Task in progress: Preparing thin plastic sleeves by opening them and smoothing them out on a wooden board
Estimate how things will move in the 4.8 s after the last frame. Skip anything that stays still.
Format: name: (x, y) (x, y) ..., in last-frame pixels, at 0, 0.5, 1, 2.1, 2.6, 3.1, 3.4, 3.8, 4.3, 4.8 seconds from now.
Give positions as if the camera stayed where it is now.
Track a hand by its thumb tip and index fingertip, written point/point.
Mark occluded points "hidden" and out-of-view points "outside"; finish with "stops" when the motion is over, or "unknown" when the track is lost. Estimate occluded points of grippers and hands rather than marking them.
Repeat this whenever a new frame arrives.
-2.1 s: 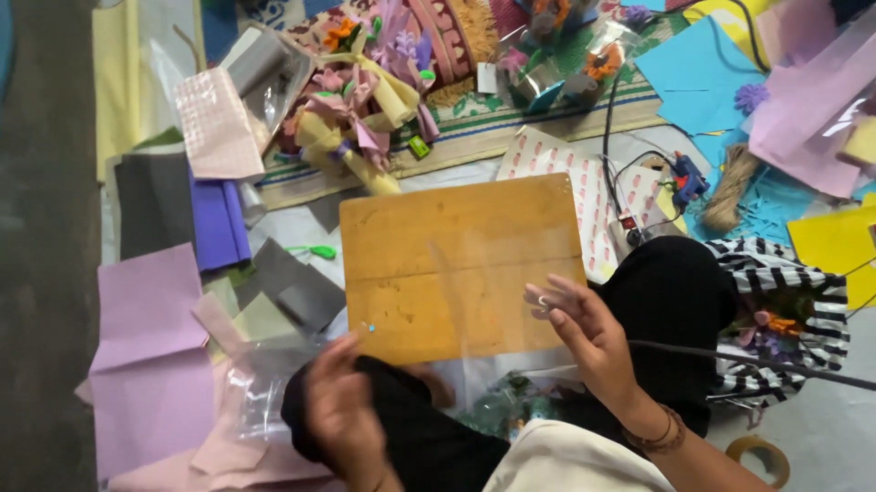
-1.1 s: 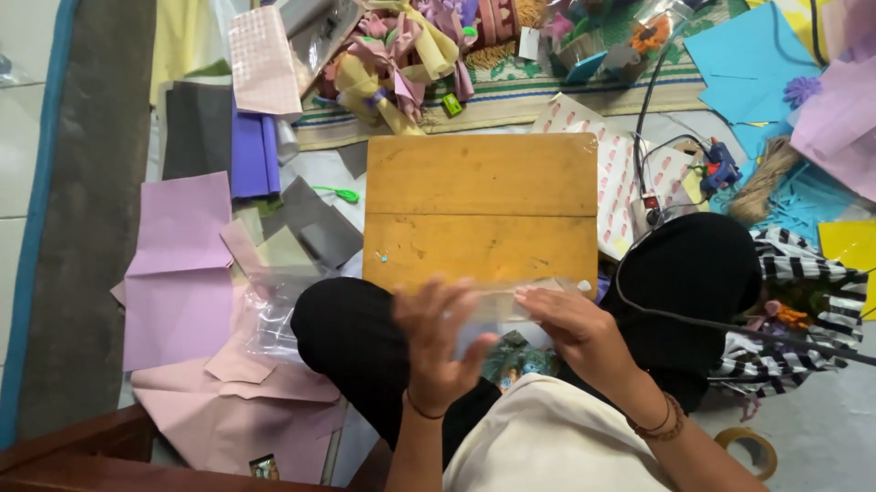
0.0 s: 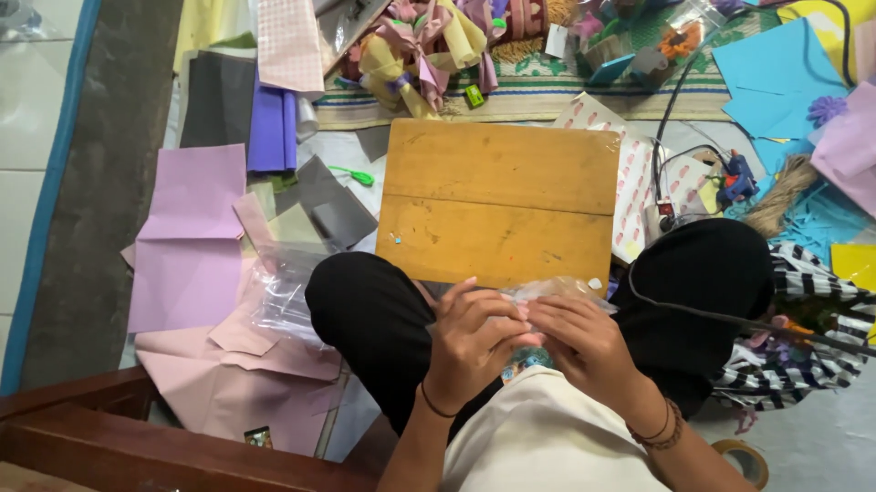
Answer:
clear plastic sleeve: (527, 312) (522, 324) (524, 325) (523, 329) (522, 323) (515, 322) (509, 306) (492, 313) (517, 308) (523, 316)
left hand: (538, 336)/(524, 331) (526, 335)/(516, 326) (526, 344)/(516, 325) (512, 341)/(504, 329) (502, 329)/(498, 319) (486, 327)/(482, 318) (418, 314)/(430, 281) (442, 298)/(460, 291) (522, 342)/(530, 328) (533, 342)/(526, 329)
right hand: (537, 340)/(525, 314) (548, 333)/(531, 320) (551, 331)/(533, 322) (550, 337)/(546, 314) (567, 320)/(556, 308) (568, 321)/(557, 310) (578, 308)/(569, 289) (551, 339)/(540, 317) (548, 338)/(537, 312) (548, 339)/(535, 325)

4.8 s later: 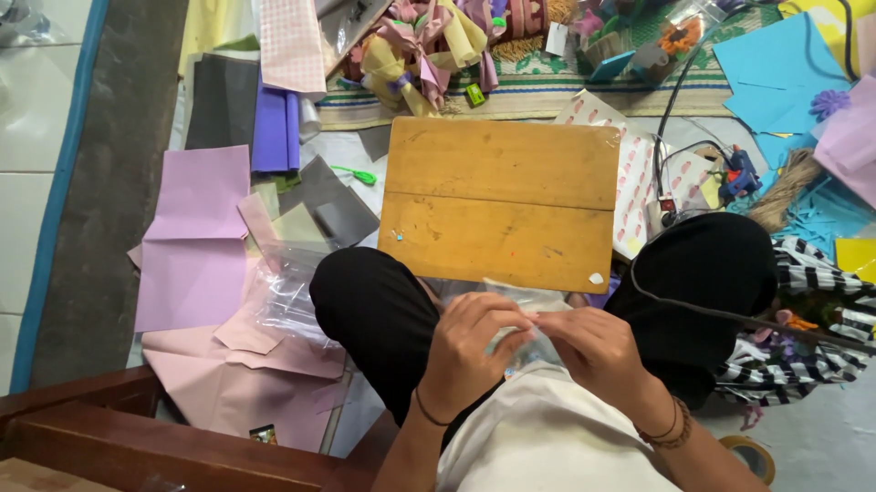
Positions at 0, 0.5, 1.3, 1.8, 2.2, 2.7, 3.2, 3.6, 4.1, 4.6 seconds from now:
clear plastic sleeve: (523, 312) (528, 311) (512, 321) (505, 321) (501, 321) (503, 311) (506, 310) (504, 307) (514, 287) (525, 300)
left hand: (532, 337)/(525, 324) (534, 338)/(521, 331) (508, 330)/(500, 325) (488, 321)/(478, 316) (481, 319)/(471, 314) (460, 304)/(448, 273) (454, 293)/(444, 269) (454, 293)/(444, 267) (514, 334)/(526, 322) (532, 335)/(527, 330)
right hand: (548, 335)/(535, 320) (546, 332)/(543, 325) (543, 338)/(536, 307) (550, 329)/(539, 300) (554, 331)/(540, 289) (566, 326)/(550, 288) (566, 329)/(545, 292) (559, 336)/(540, 297) (542, 340)/(538, 294) (541, 334)/(533, 316)

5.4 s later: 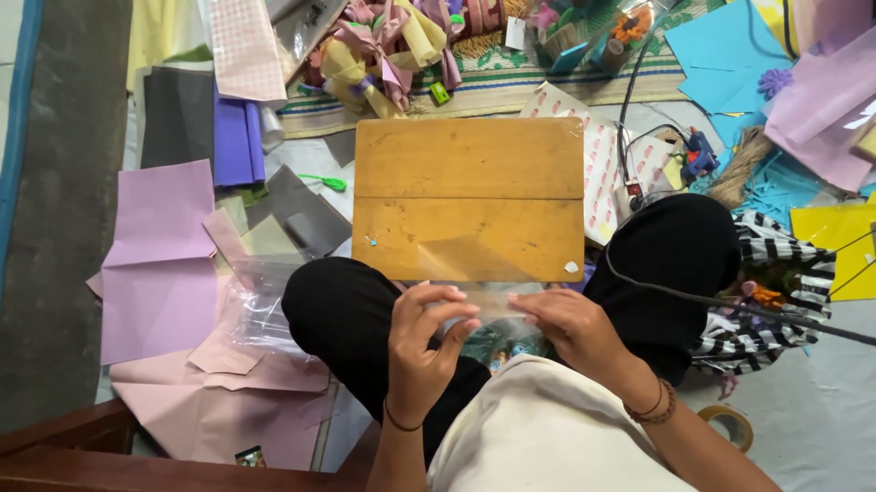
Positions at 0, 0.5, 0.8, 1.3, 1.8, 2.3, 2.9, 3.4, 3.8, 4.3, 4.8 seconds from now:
clear plastic sleeve: (486, 290) (488, 271) (481, 276) (510, 280) (495, 284) (463, 286) (431, 288) (434, 285) (435, 282) (461, 259) (481, 252)
left hand: (481, 322)/(474, 308) (499, 324)/(420, 256) (511, 328)/(400, 271) (540, 342)/(490, 263) (477, 306)/(457, 256) (435, 306)/(416, 255) (390, 307)/(373, 250) (394, 304)/(374, 247) (398, 304)/(373, 248) (480, 298)/(414, 244) (500, 305)/(427, 247)
right hand: (527, 323)/(512, 300) (535, 303)/(527, 269) (494, 351)/(484, 300) (523, 313)/(523, 272) (517, 321)/(504, 299) (503, 322)/(486, 318) (495, 330)/(483, 325) (501, 329)/(489, 340) (509, 324)/(495, 333) (520, 317)/(503, 311) (497, 321)/(492, 307)

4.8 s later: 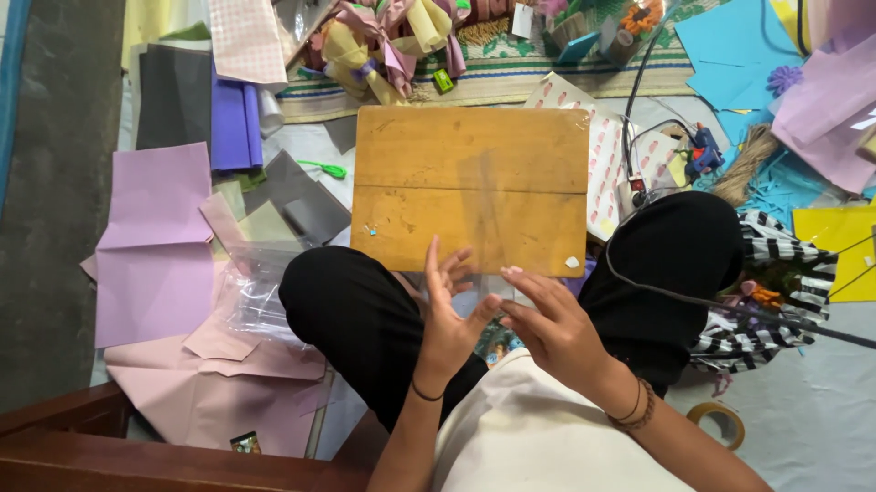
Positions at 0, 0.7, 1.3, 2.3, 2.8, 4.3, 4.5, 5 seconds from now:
clear plastic sleeve: (486, 246) (499, 246) (514, 254) (507, 268) (521, 271) (491, 275) (494, 275) (479, 274)
left hand: (504, 301)/(430, 240) (468, 293)/(452, 243) (423, 298)/(461, 254) (495, 344)/(451, 266) (470, 350)/(458, 267) (478, 300)/(466, 268) (478, 327)/(452, 268) (554, 341)/(456, 289)
right hand: (500, 316)/(496, 302) (545, 294)/(574, 236) (637, 253)/(587, 208) (582, 354)/(560, 253) (590, 335)/(541, 301) (532, 361)/(568, 253) (517, 357)/(565, 246) (547, 341)/(525, 259)

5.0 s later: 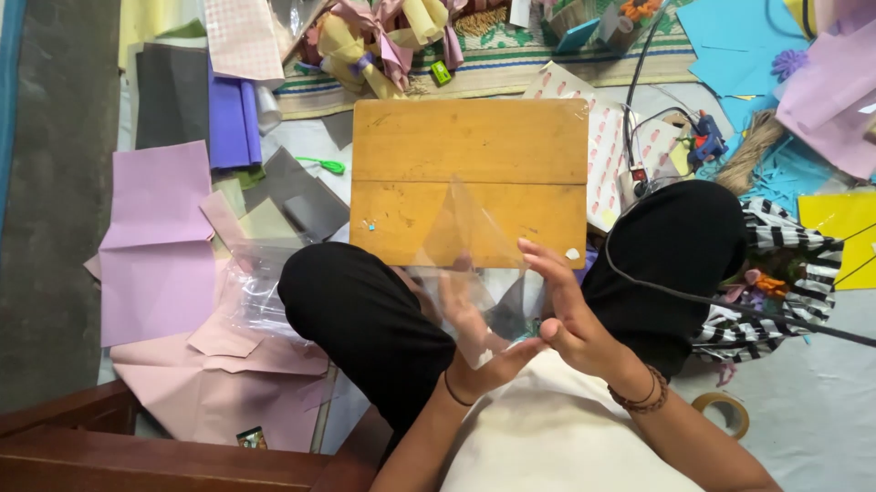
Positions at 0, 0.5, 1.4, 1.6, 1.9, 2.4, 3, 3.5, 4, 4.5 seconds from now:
clear plastic sleeve: (476, 271) (506, 266) (537, 304) (536, 309) (537, 315) (538, 338) (543, 342) (546, 332) (524, 309) (429, 260)
left hand: (554, 337)/(453, 286) (499, 301)/(440, 263) (506, 322)/(534, 284) (508, 327)/(544, 286) (508, 341)/(546, 283) (511, 364)/(549, 296) (521, 373)/(544, 293) (516, 367)/(536, 287) (510, 340)/(502, 269) (449, 308)/(417, 239)
right hand: (546, 337)/(524, 254) (599, 296)/(587, 251) (566, 334)/(533, 317) (562, 335)/(534, 320) (553, 349)/(530, 332) (549, 359)/(526, 341) (579, 361)/(535, 341) (598, 371)/(557, 339) (638, 344)/(610, 324) (633, 326)/(614, 310)

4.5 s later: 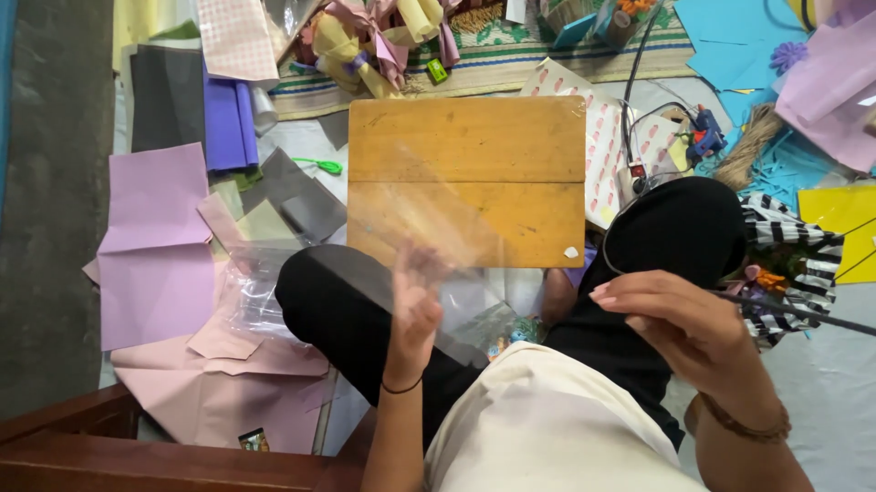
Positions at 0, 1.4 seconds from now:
clear plastic sleeve: (424, 260) (452, 271)
left hand: (444, 307)/(412, 239) (426, 286)/(450, 238)
right hand: (628, 325)/(609, 308) (547, 338)/(530, 289)

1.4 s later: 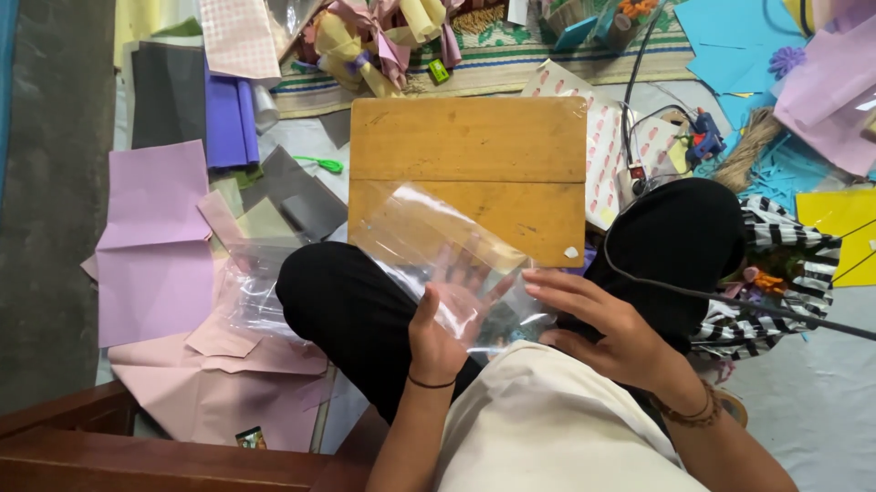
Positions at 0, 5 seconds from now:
right hand: (546, 337)/(530, 289) (793, 390)/(808, 405)

